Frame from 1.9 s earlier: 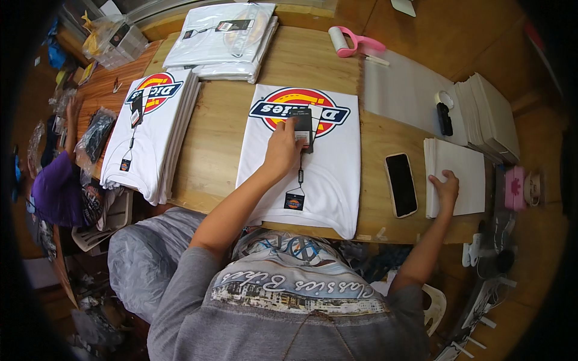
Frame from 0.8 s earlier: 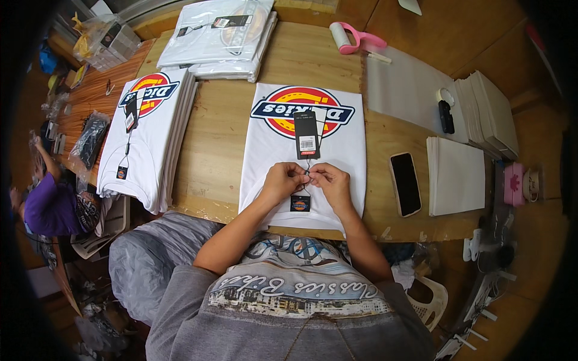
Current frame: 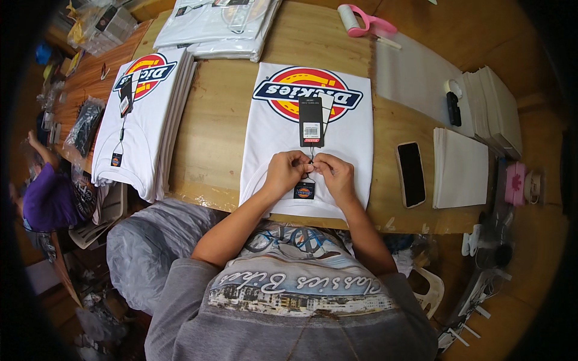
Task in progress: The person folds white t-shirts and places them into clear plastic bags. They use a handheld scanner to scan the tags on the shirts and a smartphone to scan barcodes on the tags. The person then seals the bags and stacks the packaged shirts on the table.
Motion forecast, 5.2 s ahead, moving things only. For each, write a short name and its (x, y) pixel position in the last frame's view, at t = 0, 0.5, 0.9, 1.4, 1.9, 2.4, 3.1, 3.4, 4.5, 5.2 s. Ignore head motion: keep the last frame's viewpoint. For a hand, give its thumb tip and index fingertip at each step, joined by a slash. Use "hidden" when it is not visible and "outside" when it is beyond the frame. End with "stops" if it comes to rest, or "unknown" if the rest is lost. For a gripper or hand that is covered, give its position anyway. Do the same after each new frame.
black smartphone: (411, 174) (411, 174) (411, 174) (411, 174) (411, 174) (411, 174) (411, 174) (411, 174) (416, 181) (350, 112)
translucent paper sheet: (462, 169) (462, 169) (462, 169) (462, 169) (462, 169) (462, 169) (466, 173) (469, 173) (311, 79) (309, 76)
left hand: (309, 166)/(308, 166) (313, 169)/(310, 168) (313, 174)/(311, 172) (314, 166)/(310, 168) (312, 159)/(310, 165) (306, 159)/(298, 164) (316, 143)/(303, 103) (308, 135)/(311, 127) (279, 116)/(283, 99) (279, 115)/(283, 98)
right hand: (319, 163)/(317, 160) (320, 162)/(319, 168) (321, 170)/(323, 173) (320, 163)/(318, 159) (314, 175)/(314, 153) (399, 152)/(403, 141) (439, 162)/(444, 161) (455, 147)/(458, 148) (384, 158)/(405, 139) (358, 144)/(368, 102)

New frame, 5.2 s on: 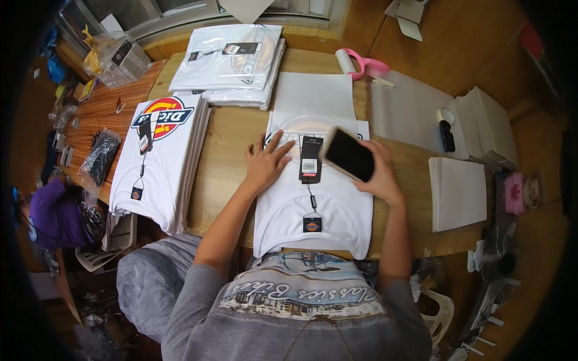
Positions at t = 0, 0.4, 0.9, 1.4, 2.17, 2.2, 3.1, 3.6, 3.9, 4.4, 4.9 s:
black smartphone: (350, 155) (330, 184) stops
translucent paper sheet: (312, 122) (314, 116) (315, 113) (324, 143) (320, 150) (320, 150) (320, 145) stops
clear plastic bag: hidden hidden hidden hidden hidden hidden hidden hidden hidden (404, 112) (423, 95)
left hand: (287, 158)/(291, 143) (293, 141)/(294, 131) (294, 123)/(295, 113) (273, 129)/(279, 127) (260, 189)/(256, 186) (262, 189)/(257, 185) (277, 184)/(274, 173) (260, 211)/(248, 186) (265, 240)/(254, 206) (231, 216)/(215, 193) (379, 139)/(374, 116)
right hand: (359, 181)/(365, 143) (332, 148)/(325, 135) (329, 129)/(327, 118) (373, 143)/(363, 136) (375, 194)/(379, 188) (372, 195)/(377, 188) (361, 183)/(359, 169) (368, 212)/(380, 191) (382, 191)/(384, 188) (395, 119)/(397, 121) (396, 110)/(397, 109)

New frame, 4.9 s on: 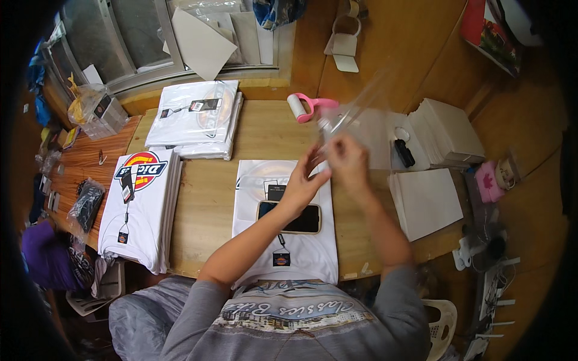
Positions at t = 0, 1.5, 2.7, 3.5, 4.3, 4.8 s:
black smartphone: (293, 218) (293, 218) (293, 218) (293, 218) (365, 201) (372, 207)
clear plastic bag: (357, 122) (268, 78) (284, 128) (284, 135) (281, 155) (281, 156)
left hand: (322, 170)/(316, 150) (222, 50)/(273, 7) (240, 152)/(240, 152) (238, 173)/(240, 176) (240, 196)/(239, 193) (235, 191)/(235, 192)
right hand: (335, 141)/(336, 140) (322, 91)/(301, 75) (327, 158)/(329, 160) (334, 176)/(333, 173) (361, 218)/(375, 203) (330, 191)/(333, 190)

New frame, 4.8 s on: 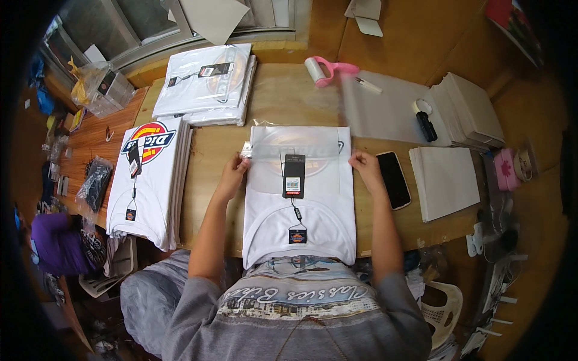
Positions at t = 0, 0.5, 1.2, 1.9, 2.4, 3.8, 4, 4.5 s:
folded white logo t-shirt: (300, 194) (301, 199) (304, 212) (316, 105) (305, 150) (309, 158) stops
translucent paper sheet: (296, 160) (296, 160) hidden hidden (307, 115) (302, 121) stops
clear plastic bag: (298, 122) (301, 203) (311, 211) (324, 100) (308, 157) (308, 163) stops
left hand: (248, 160)/(248, 161) (248, 279)/(245, 278) (340, 169)/(341, 153) outside (245, 213)/(250, 202) (256, 229)/(244, 200) (257, 236)/(254, 211) (260, 236)/(262, 232)
right hand: (350, 161)/(352, 160) (354, 276)/(355, 275) (356, 265)/(361, 249) (446, 58)/(438, 56) (354, 204)/(351, 200) (330, 244)/(334, 244) (431, 267)/(433, 265) (368, 225)/(360, 219)

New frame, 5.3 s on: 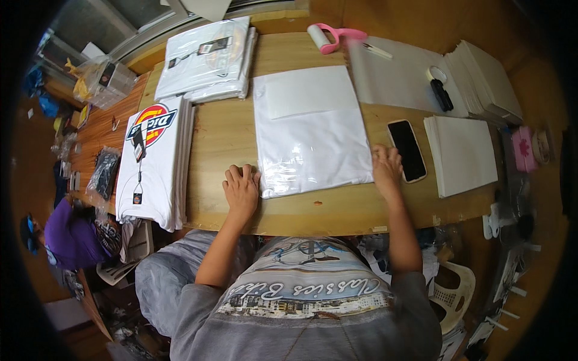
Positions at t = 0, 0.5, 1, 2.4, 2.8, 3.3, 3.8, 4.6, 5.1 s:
folded white logo t-shirt: (312, 131) (310, 128) (305, 158) (205, 28) (205, 59) stops
folded white logo t-shirt: (150, 162) (150, 162) (150, 162) (150, 162) (150, 162) (156, 164) (152, 168) (307, 173) (311, 177)
clear plastic bag: (312, 131) (309, 129) (302, 160) (204, 28) (205, 59) stops
left hand: (252, 174)/(247, 172) (274, 194)/(274, 171) (199, 125)/(194, 131) (186, 61)/(173, 75) (197, 84)/(183, 85) (132, 199)/(122, 205) (133, 200)/(122, 204) (274, 234)/(256, 224) (303, 162)/(285, 141)
right hand: (375, 157)/(377, 153) (346, 188)/(359, 159) (423, 189)/(425, 115) (344, 79)/(353, 47) (250, 64)/(245, 59) (178, 97)/(183, 94) (166, 199)/(164, 190) (358, 228)/(354, 201) (448, 160)/(457, 155)

